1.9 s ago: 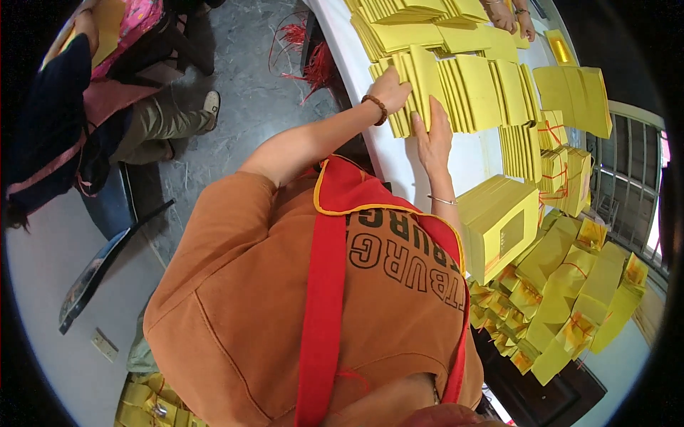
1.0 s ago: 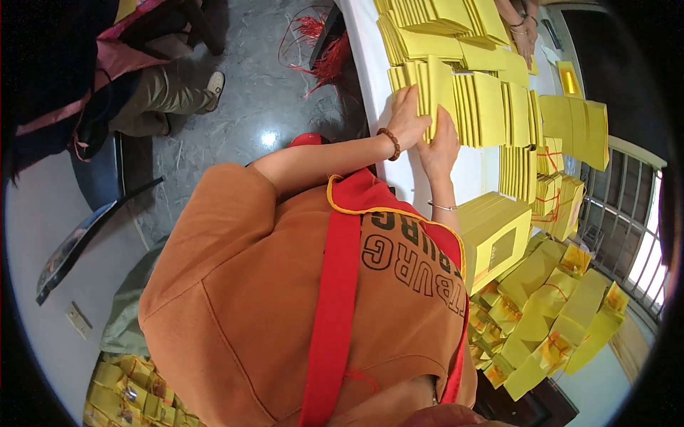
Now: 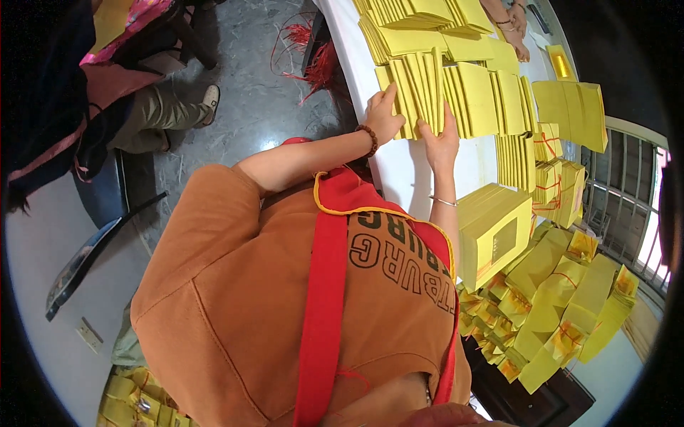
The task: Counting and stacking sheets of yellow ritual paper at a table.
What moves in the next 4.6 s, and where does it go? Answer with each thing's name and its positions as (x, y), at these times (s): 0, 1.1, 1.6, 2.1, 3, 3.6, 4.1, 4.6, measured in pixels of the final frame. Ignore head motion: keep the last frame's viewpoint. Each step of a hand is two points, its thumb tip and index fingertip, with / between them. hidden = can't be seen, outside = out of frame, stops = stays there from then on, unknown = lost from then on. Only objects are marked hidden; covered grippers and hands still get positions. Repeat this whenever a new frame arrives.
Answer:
stack of folded yellow paper: (415, 93) (444, 100) stops
left hand: (400, 119)/(390, 86) (476, 249)/(494, 244) (479, 251)/(482, 245) (484, 242)/(478, 236) (484, 242)/(478, 236) (484, 248)/(480, 240) (473, 251)/(481, 258) (477, 252)/(485, 258)
right hand: (422, 123)/(442, 103) (497, 268)/(497, 262) (491, 272)/(480, 261) (494, 278)/(482, 261) (466, 271)/(487, 258) (464, 269)/(486, 258) (483, 268)/(489, 255) (487, 270)/(490, 254)

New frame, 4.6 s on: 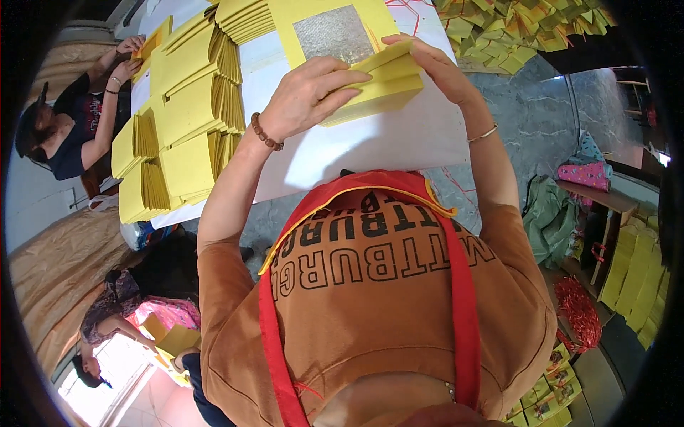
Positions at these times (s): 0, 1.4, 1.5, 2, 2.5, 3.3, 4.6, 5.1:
yellow paper sheet with silver foil: (333, 38) (331, 34) (330, 34) (327, 29) (323, 15) (320, 13) (323, 14) (307, 8)
left hand: (354, 95)/(366, 76) (307, 85)/(314, 56) (305, 83)/(315, 57) (300, 80)/(304, 67) (301, 47)/(310, 59) (303, 51)/(294, 45) (338, 93)/(349, 54) (350, 105)/(346, 68)
right hand: (407, 52)/(385, 42) (399, 58)/(386, 44) (401, 62)/(390, 43) (398, 65)/(393, 57) (390, 39)/(388, 28) (388, 33)/(387, 24) (388, 31)/(387, 24) (331, 69)/(319, 34)

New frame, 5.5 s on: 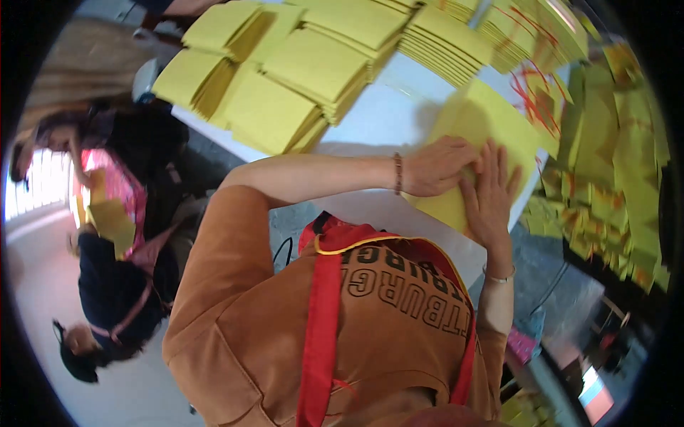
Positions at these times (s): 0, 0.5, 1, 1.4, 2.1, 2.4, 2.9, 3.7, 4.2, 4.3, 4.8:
yellow paper sheet with silver foil: (481, 133) (487, 127) (462, 166) (252, 130) (275, 126) (274, 120) stops
left hand: (457, 180)/(475, 168) (469, 185)/(475, 176) (416, 145)/(443, 129) (256, 126)/(271, 107) (278, 127)/(277, 106) (282, 114)/(281, 96) (440, 216)/(462, 202) (458, 189)/(450, 181) (459, 188)/(451, 185) (457, 185)/(448, 184) (438, 194)/(467, 170)
right hand: (465, 178)/(484, 145) (492, 183)/(521, 141) (501, 173)/(516, 138) (304, 152)/(298, 126) (305, 180)/(298, 152) (486, 200)/(496, 169) (498, 202)/(500, 195) (520, 210)/(496, 193) (519, 209)/(506, 183) (519, 208)/(506, 182) (498, 204)/(501, 189)

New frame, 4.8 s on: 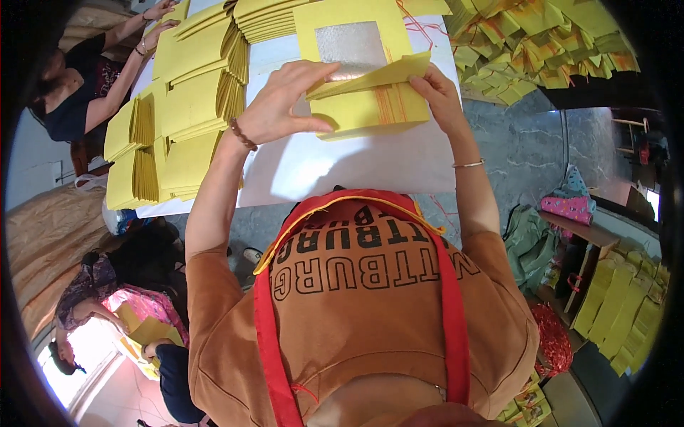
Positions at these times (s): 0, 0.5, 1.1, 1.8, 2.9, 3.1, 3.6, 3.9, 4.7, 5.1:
yellow paper sheet with silver foil: (352, 50) (361, 88) (363, 64) (361, 66) (355, 60) (357, 55) (357, 59) (359, 57) (199, 118) (194, 159)
left hand: (329, 111)/(337, 73) (317, 123)/(338, 107) (323, 82)/(313, 96) (326, 83)/(306, 48) (363, 143)/(375, 97) (361, 138)/(366, 80) (359, 120)/(372, 83) (365, 115)/(376, 87) (186, 142)/(188, 112) (188, 180)/(194, 156)
right hand: (411, 81)/(404, 68) (417, 118)/(411, 104) (416, 78)/(427, 52) (408, 83)/(409, 81) (377, 83)/(371, 46) (373, 98)/(373, 59) (382, 95)/(382, 54) (387, 95)/(389, 54) (443, 72)/(447, 31) (256, 175)/(243, 160)

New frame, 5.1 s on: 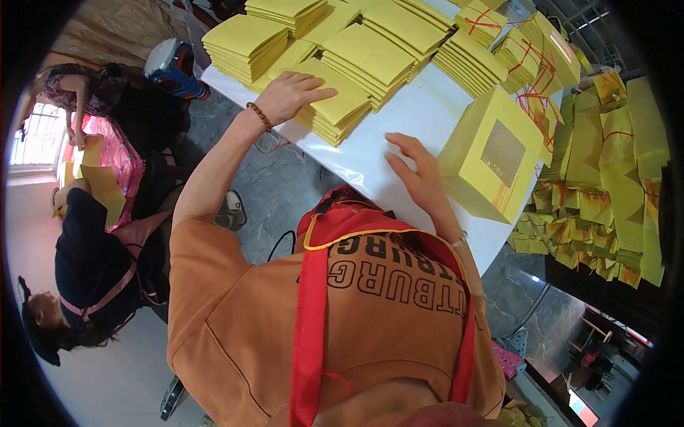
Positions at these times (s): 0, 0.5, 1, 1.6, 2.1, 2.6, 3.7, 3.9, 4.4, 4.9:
stack of folded yellow paper: (331, 109) (331, 109) (317, 100) (328, 107) (358, 143) (368, 137) (377, 124) (385, 116) (365, 117) (371, 125)
yellow paper sheet with silver foil: (329, 90) (327, 88) (324, 92) (333, 106) hidden hidden hidden hidden hidden hidden
left hand: (305, 97)/(333, 88) (318, 116)/(328, 93) (303, 103)/(279, 89) (300, 114)/(285, 101) (329, 161)/(334, 96) (341, 155)/(345, 94) (330, 114)/(343, 74) (342, 120)/(336, 82) (348, 125)/(348, 93) (344, 167)/(341, 89)
right hand: (390, 157)/(389, 136) (355, 104)/(355, 111) (348, 105)/(351, 109) (346, 119)/(371, 124) (370, 177)/(420, 133) (375, 168)/(430, 129) (402, 149)/(409, 132) (411, 142)/(412, 131) (407, 153)/(404, 135) (364, 166)/(392, 124)

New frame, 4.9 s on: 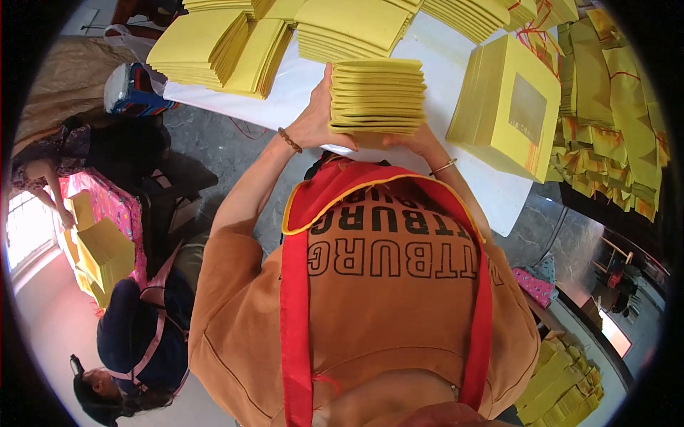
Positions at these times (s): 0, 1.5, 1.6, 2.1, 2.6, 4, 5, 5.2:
stack of folded yellow paper: (376, 99) (385, 92) (388, 90) (384, 98) (383, 94) (387, 84) (383, 88) (376, 92)
left hand: (355, 151)/(328, 65) (305, 64)/(350, 55) (327, 70)/(351, 50) (369, 125)/(347, 58) (370, 126)/(349, 44) (359, 123)/(355, 71) (370, 143)/(336, 49) (368, 133)/(327, 47)
right hand: (378, 145)/(394, 88) (376, 125)/(393, 84) (380, 124)/(397, 88) (379, 125)/(397, 86) (376, 141)/(380, 97) (380, 118)/(393, 82) (381, 124)/(390, 85) (382, 120)/(397, 78)

